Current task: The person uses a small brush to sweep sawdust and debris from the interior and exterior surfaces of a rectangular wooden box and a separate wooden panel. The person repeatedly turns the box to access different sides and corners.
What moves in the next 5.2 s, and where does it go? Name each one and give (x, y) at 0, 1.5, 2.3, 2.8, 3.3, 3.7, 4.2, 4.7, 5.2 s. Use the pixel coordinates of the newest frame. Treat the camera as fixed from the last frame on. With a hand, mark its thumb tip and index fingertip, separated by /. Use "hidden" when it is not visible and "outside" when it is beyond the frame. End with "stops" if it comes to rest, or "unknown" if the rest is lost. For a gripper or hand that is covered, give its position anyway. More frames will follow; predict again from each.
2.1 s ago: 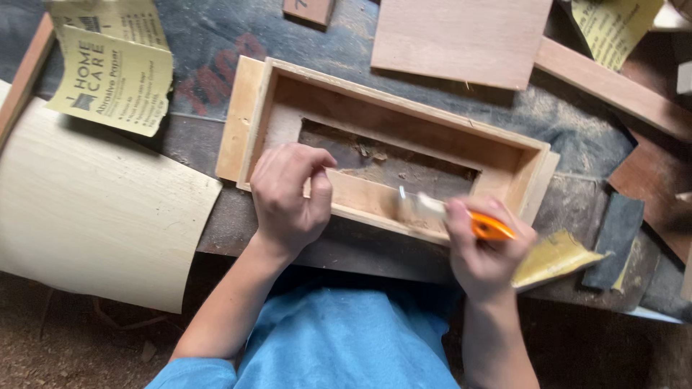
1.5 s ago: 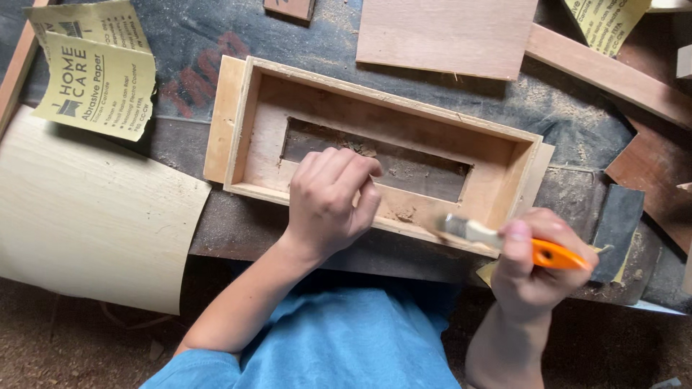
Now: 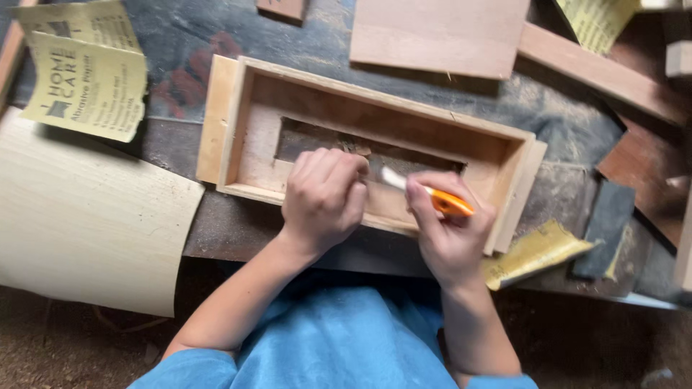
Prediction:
small brush with orange handle: (419, 191) (522, 247) (442, 190) (434, 218) (386, 197) (401, 220) (324, 139) (294, 124) (318, 149)
left hand: (355, 180)/(359, 174) (342, 170)/(350, 168) (329, 170)/(343, 167) (280, 145)/(293, 144) (275, 143)/(287, 137) (271, 150)/(282, 146) (255, 157)/(269, 151) (247, 155)/(259, 147) (249, 155)/(263, 147)
right hand: (424, 197)/(424, 192) (530, 223)/(548, 229) (463, 208)/(462, 213) (436, 194)/(434, 206) (386, 191)/(384, 196) (402, 209)/(405, 215) (316, 152)/(323, 136) (292, 141)/(289, 120) (312, 176)/(312, 157)

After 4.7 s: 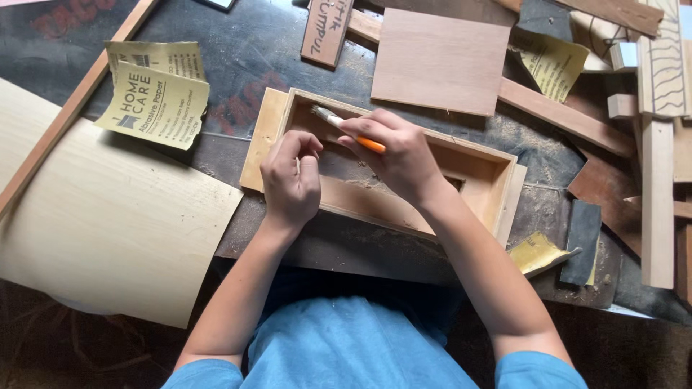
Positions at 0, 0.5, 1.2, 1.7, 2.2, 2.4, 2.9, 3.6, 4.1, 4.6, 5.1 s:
small brush with orange handle: (347, 128) (367, 143) (432, 173) (488, 199) (484, 199) (442, 189) (418, 168) (397, 155) (388, 144) (360, 152) (340, 161)
left hand: (305, 151)/(315, 146) (305, 152)/(316, 147) (311, 156)/(322, 155) (315, 151)/(326, 148) (314, 152)/(328, 151) (316, 152)/(329, 148) (319, 149)/(328, 146) (314, 149)/(325, 145) (309, 150)/(322, 146) (307, 151)/(318, 150) (274, 177)/(299, 148)
right hand: (344, 140)/(344, 124) (360, 164)/(362, 149) (423, 177)/(429, 170) (487, 200)/(489, 198) (486, 200)/(484, 201) (438, 194)/(441, 188) (413, 172)/(416, 168) (392, 153)/(396, 150) (382, 152)/(386, 146) (361, 155)/(363, 148) (342, 172)/(343, 163)

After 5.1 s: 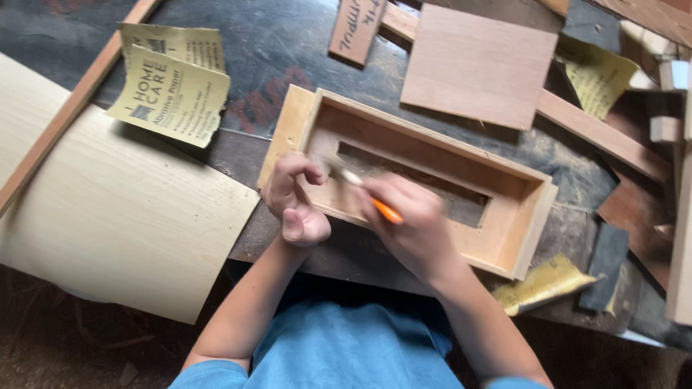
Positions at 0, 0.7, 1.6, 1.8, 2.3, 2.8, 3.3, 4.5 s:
small brush with orange handle: (360, 187) (394, 167) (467, 226) (533, 233) (512, 243) (474, 221) (540, 241) (458, 202)
left hand: (290, 208)/(316, 169) (312, 190)/(321, 168) (316, 189)/(322, 172) (320, 192)/(324, 174) (321, 190)/(326, 174) (327, 192)/(328, 177) (326, 190)/(328, 177) (323, 186)/(325, 173)
right hand: (362, 199)/(363, 189) (386, 180)/(390, 167) (460, 225)/(464, 217) (532, 236)/(535, 236) (512, 246)/(510, 251) (466, 220)/(471, 222) (541, 235)/(540, 238) (447, 209)/(457, 197)

